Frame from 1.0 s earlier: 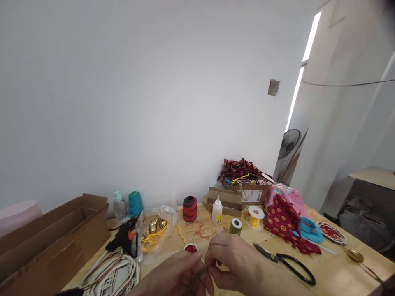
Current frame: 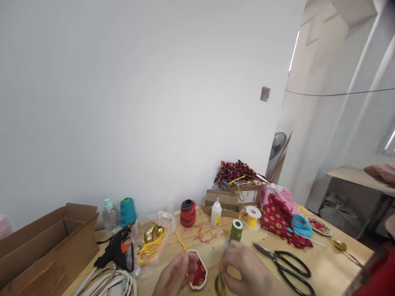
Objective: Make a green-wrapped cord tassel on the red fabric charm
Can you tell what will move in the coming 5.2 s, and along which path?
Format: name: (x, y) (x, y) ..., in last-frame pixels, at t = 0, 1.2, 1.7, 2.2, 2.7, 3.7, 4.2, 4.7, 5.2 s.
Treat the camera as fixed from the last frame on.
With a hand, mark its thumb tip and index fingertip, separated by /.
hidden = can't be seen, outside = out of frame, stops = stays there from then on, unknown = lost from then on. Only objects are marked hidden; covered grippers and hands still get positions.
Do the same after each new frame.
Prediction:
green thread bundle (tassel): (220, 284) (218, 286) (237, 268) (232, 264) (229, 265) (203, 262) (200, 257) (218, 249) (221, 255)
black-handled scissors: (283, 263) (283, 263) (283, 263) (283, 263) (283, 263) (282, 258) (286, 262) (273, 261) (254, 260)
right hand: (226, 272)/(221, 278) (229, 273)/(221, 274) (244, 266)/(239, 266) (238, 262)/(236, 261) (235, 263)/(233, 264) (285, 267)/(279, 260) (298, 270)/(288, 256) unknown

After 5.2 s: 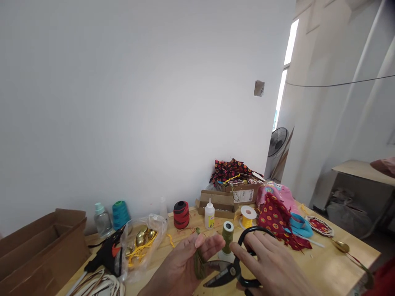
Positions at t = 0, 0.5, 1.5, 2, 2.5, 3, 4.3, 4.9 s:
green thread bundle (tassel): (199, 262) (207, 257) (187, 258) (188, 257) (189, 255) (188, 256) (191, 255) (192, 259)
black-handled scissors: (238, 266) (236, 266) (216, 272) (217, 268) (217, 267) (215, 268) (214, 270) (213, 275)
left hand: (200, 235)/(204, 241) (210, 234)/(212, 238) (195, 231)/(200, 232) (193, 230)/(197, 231) (193, 230)/(196, 229) (194, 230)/(197, 231) (197, 231)/(199, 231) (200, 233)/(204, 234)
right hand: (242, 281)/(232, 249) (239, 284)/(228, 253) (219, 293)/(209, 256) outside/(209, 252) outside/(210, 253) (218, 294)/(207, 253) outside/(206, 256) outside/(203, 263)

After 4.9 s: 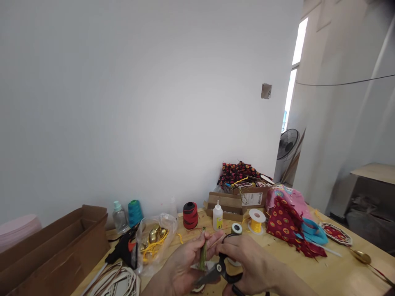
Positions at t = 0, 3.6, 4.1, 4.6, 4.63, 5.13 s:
green thread bundle (tassel): (202, 255) hidden hidden (177, 251) (177, 250) (171, 248)
black-handled scissors: (223, 269) (289, 264) stops
loose red thread: hidden (205, 238) (195, 236) (195, 234) (195, 234) (190, 235)
right hand: outside/(213, 259) (230, 225)/(228, 226) (196, 230)/(196, 229) (193, 213)/(197, 220) (192, 210)/(196, 217) (194, 202)/(197, 204)

